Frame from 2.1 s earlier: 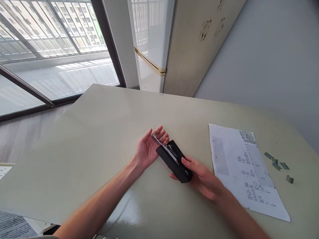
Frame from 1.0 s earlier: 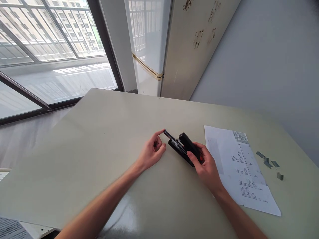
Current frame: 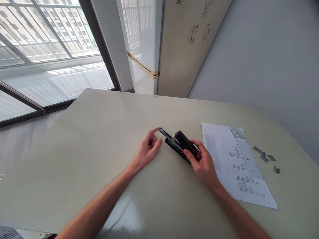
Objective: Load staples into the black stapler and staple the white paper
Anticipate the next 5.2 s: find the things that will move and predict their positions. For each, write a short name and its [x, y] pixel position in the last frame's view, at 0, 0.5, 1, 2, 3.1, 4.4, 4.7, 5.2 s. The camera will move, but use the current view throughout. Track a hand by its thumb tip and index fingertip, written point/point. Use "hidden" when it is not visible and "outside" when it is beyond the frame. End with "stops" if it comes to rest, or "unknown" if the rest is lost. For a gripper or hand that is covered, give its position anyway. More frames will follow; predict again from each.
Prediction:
black stapler: [183, 147] [182, 148] [181, 149] [163, 121] [152, 111] stops
white printed paper: [234, 163] [234, 163] [234, 163] [234, 163] [234, 163] [234, 163] [236, 159] [192, 171]
staple strip: hidden hidden hidden [144, 138] [195, 158] [280, 154] hidden hidden
left hand: [161, 141]/[161, 129] [163, 146]/[166, 135] [164, 141]/[167, 138] [142, 128]/[145, 130] [152, 132]/[163, 134] [155, 122]/[159, 122] [167, 132]/[167, 133] [194, 172]/[197, 156]
right hand: [185, 149]/[186, 143] [185, 151]/[185, 144] [183, 153]/[183, 146] [165, 124]/[165, 119] [196, 162]/[193, 156] [287, 156]/[280, 151] [255, 163]/[250, 151] [209, 166]/[199, 153]

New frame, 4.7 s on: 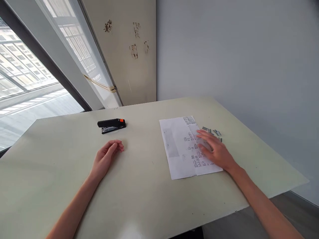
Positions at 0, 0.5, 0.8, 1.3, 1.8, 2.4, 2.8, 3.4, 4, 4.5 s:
white printed paper: [188, 147] [149, 171] [118, 178] [110, 176] [110, 180] stops
bunch of staple strips: [214, 133] [214, 133] [214, 133] [214, 133] [210, 132] [160, 127] [127, 124] [121, 128] [123, 130] [124, 128]
left hand: [118, 144]/[121, 144] [148, 172]/[150, 156] [118, 181]/[119, 161] [104, 163]/[106, 151] [97, 155]/[99, 146] [98, 157]/[99, 148] [98, 158]/[99, 149] [93, 157]/[97, 155] stops
right hand: [200, 146]/[196, 136] [161, 162]/[152, 153] [168, 157]/[161, 153] [172, 150]/[167, 147] [204, 137]/[215, 129] [141, 125]/[138, 118] [124, 129]/[121, 125] [119, 118]/[114, 122] [118, 118]/[115, 123] [126, 120]/[122, 122]

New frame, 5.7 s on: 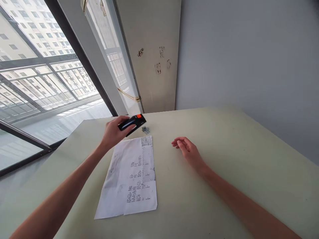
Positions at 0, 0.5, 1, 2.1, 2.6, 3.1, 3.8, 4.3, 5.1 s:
black stapler: [132, 123] [187, 154] [184, 157] [181, 155] stops
staple strip: hidden hidden hidden hidden hidden hidden hidden [132, 132] [158, 152]
left hand: [135, 126]/[131, 121] [188, 157]/[186, 153] [170, 162]/[168, 154] [151, 142]/[150, 140] [151, 130]/[149, 129] [139, 136]/[140, 132] [135, 132]/[133, 133] [137, 133]/[133, 134] [159, 153]/[160, 153]
right hand: [178, 141]/[175, 142] [195, 131]/[191, 134] [191, 136]/[185, 137] [179, 159]/[178, 155] stops

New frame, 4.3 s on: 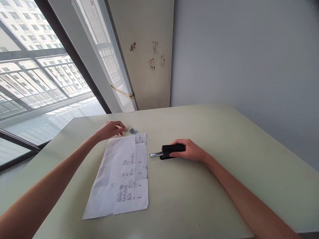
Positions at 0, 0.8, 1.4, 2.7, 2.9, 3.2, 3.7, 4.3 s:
black stapler: [173, 151] [173, 150] [173, 150] [169, 161] [167, 164] [166, 166] [166, 166] [170, 157]
staple strip: [123, 129] [150, 149] [153, 153] hidden hidden hidden hidden hidden
left hand: [128, 130]/[125, 131] [151, 150]/[152, 150] [155, 154]/[156, 155] [159, 171]/[156, 163] [159, 174]/[157, 163] [160, 176]/[156, 165] [160, 180]/[157, 167] [139, 150]/[134, 138]
right hand: [170, 156]/[171, 151] [170, 155]/[170, 151] [170, 155]/[170, 151] [168, 169]/[169, 160] [166, 172]/[166, 163] [163, 174]/[164, 165] [164, 175]/[164, 166] [167, 163]/[168, 157]

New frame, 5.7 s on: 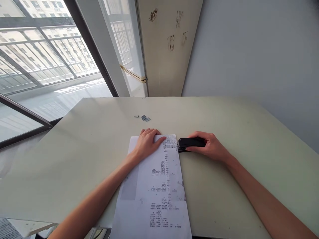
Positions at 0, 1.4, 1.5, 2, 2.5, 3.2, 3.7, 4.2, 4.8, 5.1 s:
black stapler: [191, 143] [189, 146] [188, 146] [185, 146] [184, 146] [183, 146] [181, 147] [182, 144] [185, 141] [189, 136]
white printed paper: [153, 184] [155, 184] [154, 184] [156, 180] [157, 180] [157, 180] [155, 178] [156, 179] [147, 173] [147, 173]
left hand: [165, 137]/[160, 139] [178, 180]/[182, 160] [177, 179]/[182, 160] [177, 177]/[181, 158] [177, 176]/[181, 158] [177, 176]/[181, 158] [176, 175]/[180, 157] [177, 175]/[181, 157] [169, 175]/[177, 158] [168, 171]/[176, 154]
right hand: [187, 150]/[188, 142] [177, 131]/[176, 132] [176, 131]/[175, 133] [177, 132]/[174, 134] [177, 133]/[175, 134] [177, 133]/[174, 134] [174, 135]/[172, 130] [175, 130]/[170, 132] [194, 129]/[191, 142] [198, 126]/[195, 138]

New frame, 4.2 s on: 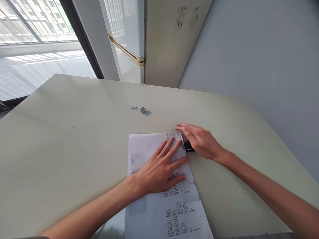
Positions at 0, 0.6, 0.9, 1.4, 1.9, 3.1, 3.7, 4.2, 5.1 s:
black stapler: [190, 145] [193, 142] [197, 137] [198, 136] [197, 136] [202, 137] [202, 137] [202, 136] [199, 137]
white printed paper: [161, 184] [151, 177] stops
staple strip: [134, 108] [134, 108] [134, 108] [134, 108] [134, 108] [151, 107] [144, 109] [138, 110] [144, 110]
left hand: [186, 180]/[189, 159] [178, 180]/[187, 161] [176, 175]/[184, 156] [172, 163]/[184, 155] [164, 142]/[166, 142] [152, 108]/[148, 107] [172, 130]/[170, 128] [137, 112]/[134, 109] [172, 143]/[172, 137]
right hand: [185, 130]/[175, 130] [206, 131]/[198, 142] [211, 127]/[202, 138] [211, 125]/[204, 137] [209, 126]/[207, 138] [213, 127]/[215, 139] [213, 126]/[215, 138] [212, 126]/[215, 139] [215, 126]/[211, 125]

